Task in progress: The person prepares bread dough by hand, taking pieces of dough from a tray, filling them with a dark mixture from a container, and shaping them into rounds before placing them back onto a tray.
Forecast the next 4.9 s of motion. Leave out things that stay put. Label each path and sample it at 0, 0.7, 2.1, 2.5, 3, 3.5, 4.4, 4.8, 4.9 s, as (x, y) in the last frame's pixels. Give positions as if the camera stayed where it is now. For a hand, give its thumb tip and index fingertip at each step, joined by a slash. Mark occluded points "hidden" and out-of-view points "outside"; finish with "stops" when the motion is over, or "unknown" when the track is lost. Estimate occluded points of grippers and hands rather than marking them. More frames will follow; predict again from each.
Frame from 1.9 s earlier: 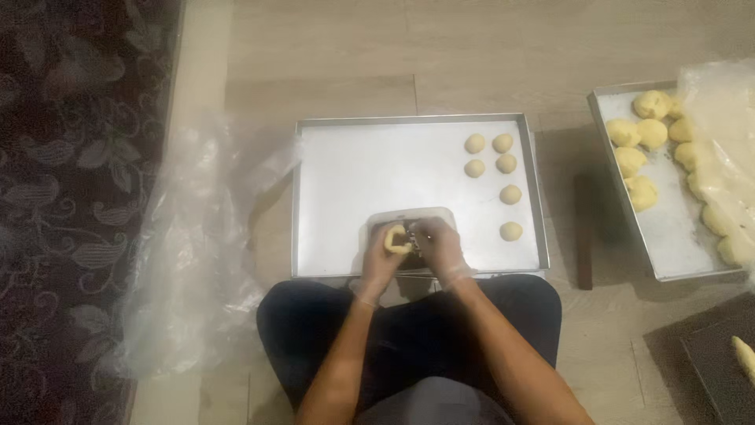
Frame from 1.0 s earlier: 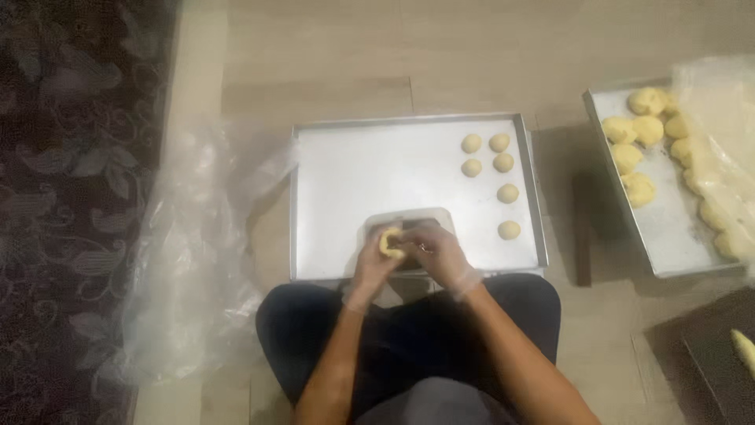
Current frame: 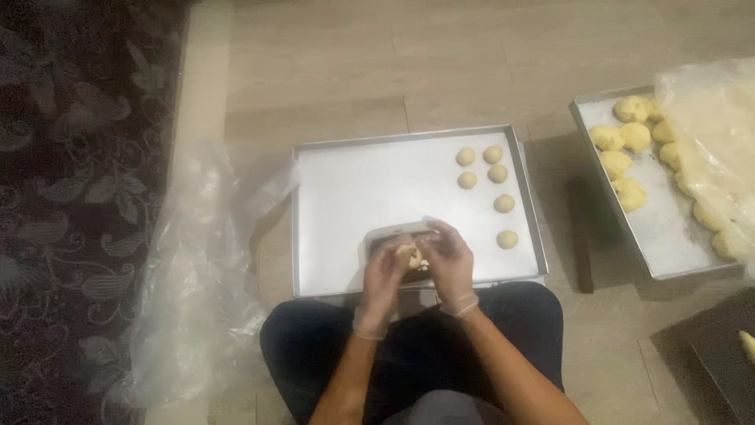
yellow dough piece: (410, 255) (403, 276) (416, 269) (416, 268) (423, 274) (484, 188) (473, 202) stops
yellow dough piece: (630, 195) (630, 195) (630, 195) (630, 195) (630, 195) (630, 195) (628, 188) (577, 215) (516, 236)
left hand: (412, 253)/(410, 240) (407, 253)/(395, 224) (419, 267)/(429, 246) (430, 270)/(432, 254) (430, 270)/(440, 265) (420, 265)/(422, 247) (426, 264)/(432, 256) (428, 267)/(442, 262) (436, 261)/(439, 248)
right hand: (415, 239)/(424, 222) (402, 269)/(405, 263) (424, 268)/(424, 260) (426, 274)/(427, 267) (430, 278)/(428, 266) (477, 186)/(490, 186) (614, 184)/(647, 178) (586, 218)/(584, 207) (523, 230)/(520, 218)

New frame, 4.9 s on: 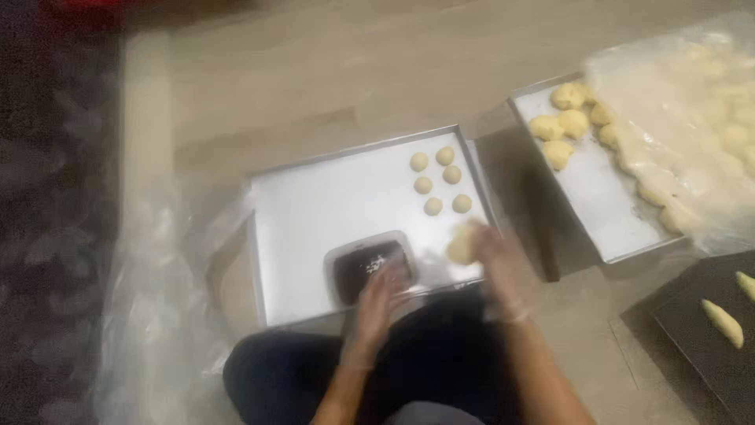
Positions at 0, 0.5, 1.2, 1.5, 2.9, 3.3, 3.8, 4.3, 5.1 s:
yellow dough piece: (464, 243) (364, 292) (356, 301) (361, 284) (349, 274) (348, 281) stops
left hand: (393, 276)/(397, 261) (346, 266)/(365, 269) (330, 261)/(363, 274) (359, 282)/(361, 269) (378, 277)/(362, 260) (370, 281)/(356, 261) (370, 277)/(355, 257) (379, 283)/(361, 259) (375, 285)/(355, 258)
right hand: (478, 232)/(475, 220) (380, 278)/(386, 253) (370, 306)/(371, 292) (384, 285)/(379, 280) (360, 271)/(355, 263) (360, 273)/(366, 264) (359, 272)/(358, 264) (371, 271)/(375, 264) (370, 266)/(373, 260)

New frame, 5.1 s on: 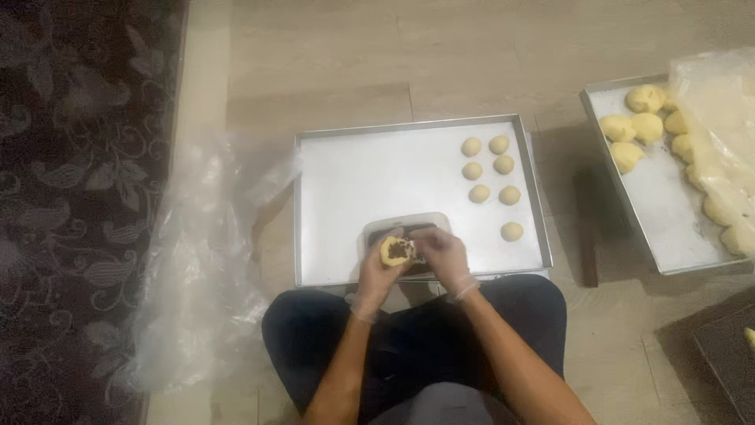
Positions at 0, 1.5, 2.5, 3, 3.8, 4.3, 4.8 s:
yellow dough piece: (396, 250) (407, 252) (409, 260) (412, 252) (418, 271) (417, 260) (428, 269)
left hand: (416, 260)/(398, 232) (419, 253)/(413, 245) (412, 263)/(409, 232) (424, 249)/(416, 230) (422, 258)/(418, 250) (423, 263)/(421, 243) (421, 260)/(438, 262)
right hand: (411, 242)/(413, 237) (423, 233)/(428, 224) (402, 272)/(400, 253) (418, 258)/(424, 241) (416, 266)/(417, 254) (424, 263)/(425, 259) (420, 262)/(427, 260)

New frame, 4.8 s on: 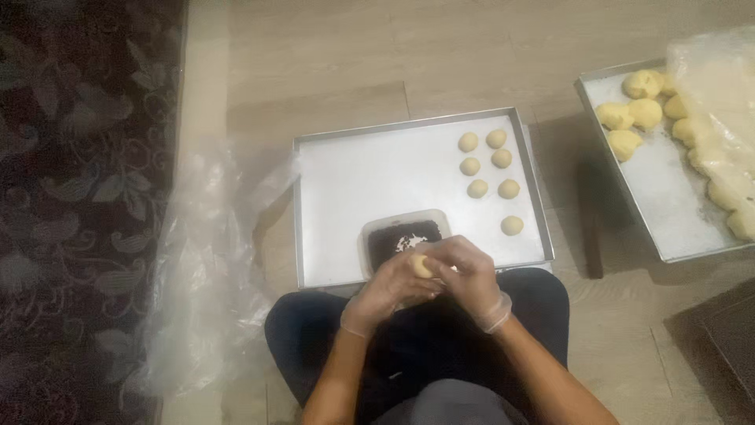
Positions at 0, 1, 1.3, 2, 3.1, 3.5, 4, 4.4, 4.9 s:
yellow dough piece: (422, 266) (494, 209) (481, 227) stops
yellow dough piece: (623, 144) (623, 144) (623, 144) (623, 144) (638, 141) (424, 244) (410, 266) (416, 241) (360, 243)
left hand: (418, 257)/(437, 259) (455, 253)/(446, 237) (430, 260)/(438, 251) (422, 256)/(431, 252) (431, 253)/(441, 251) (401, 218)/(420, 224) (382, 232)/(404, 249) (405, 252)/(398, 233) (383, 251)/(357, 235)
right hand: (419, 260)/(426, 257) (485, 214)/(492, 210) (467, 230)/(485, 232) (468, 191)/(484, 174) (672, 133)/(658, 127) (448, 221)/(455, 204) (410, 265)/(412, 254) (421, 250)/(417, 239) (409, 256)/(410, 232)

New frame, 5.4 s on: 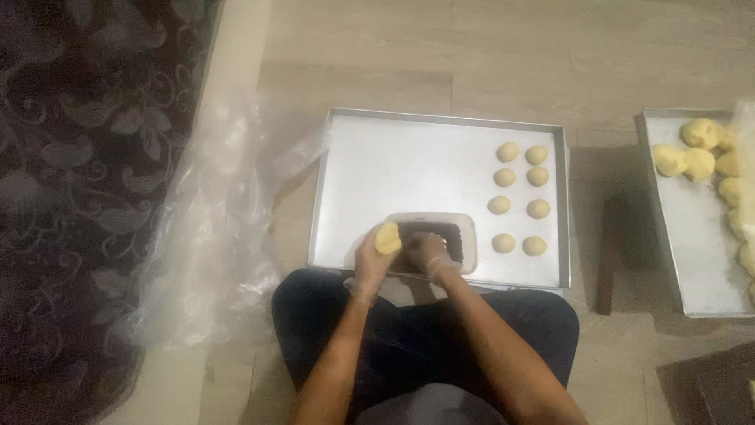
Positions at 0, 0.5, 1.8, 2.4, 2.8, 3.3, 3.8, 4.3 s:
yellow dough piece: (388, 238) (426, 245) (419, 253) (423, 255) (427, 256) (442, 254) (433, 285) (439, 265)
left hand: (404, 246)/(386, 222) (436, 255)/(431, 228) (438, 257)/(435, 243) (445, 268)/(438, 244) (441, 266)/(441, 246) (453, 256)/(452, 234) (444, 268)/(451, 244) (447, 261)/(451, 245)
right hand: (406, 251)/(410, 247) (431, 246)/(427, 236) (427, 248)/(430, 241) (428, 253)/(434, 250) (430, 251)/(435, 236) (442, 248)/(444, 241) (430, 274)/(437, 270) (440, 277)/(448, 261)

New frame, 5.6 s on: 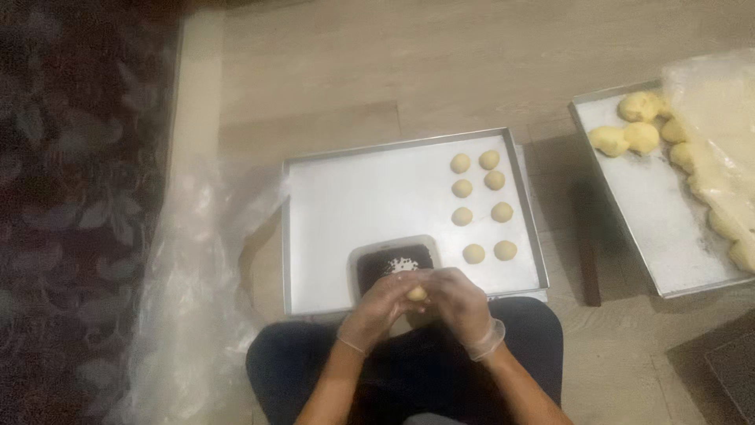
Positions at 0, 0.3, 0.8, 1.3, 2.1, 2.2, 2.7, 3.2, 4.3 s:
yellow dough piece: (416, 293) (418, 207) (435, 167) stops
yellow dough piece: (642, 137) (642, 137) (642, 137) (679, 139) (406, 292) (403, 294) (400, 310) (370, 290) (375, 277)
left hand: (420, 275)/(429, 276) (429, 214)/(419, 197) (448, 167)/(430, 148) (397, 244)/(390, 224) (384, 268)/(401, 275) (378, 269)/(399, 279) (374, 267)/(401, 283) (403, 295)/(381, 272) (393, 281)/(376, 259)
right hand: (431, 286)/(425, 283) (500, 275)/(498, 255) (637, 210)/(644, 197) (678, 140)/(689, 134) (411, 287)/(419, 269) (407, 293)/(416, 270) (404, 305)/(400, 303) (359, 340)/(367, 285) (375, 274)/(376, 265)

